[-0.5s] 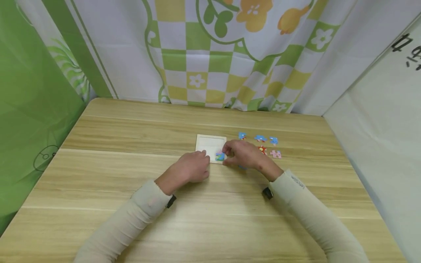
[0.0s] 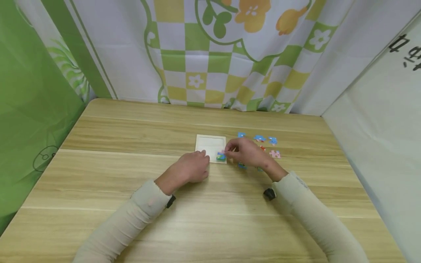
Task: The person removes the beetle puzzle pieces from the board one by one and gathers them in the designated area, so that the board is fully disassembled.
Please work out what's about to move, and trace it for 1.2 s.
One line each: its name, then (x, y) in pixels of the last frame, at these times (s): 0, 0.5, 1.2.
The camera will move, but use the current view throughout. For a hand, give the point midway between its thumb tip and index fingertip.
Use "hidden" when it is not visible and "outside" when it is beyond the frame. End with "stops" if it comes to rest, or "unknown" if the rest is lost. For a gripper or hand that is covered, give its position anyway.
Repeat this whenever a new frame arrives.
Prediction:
blue, green and pink puzzle piece: (221, 156) (257, 163) (278, 169)
right hand: (229, 154) (262, 159) (285, 165)

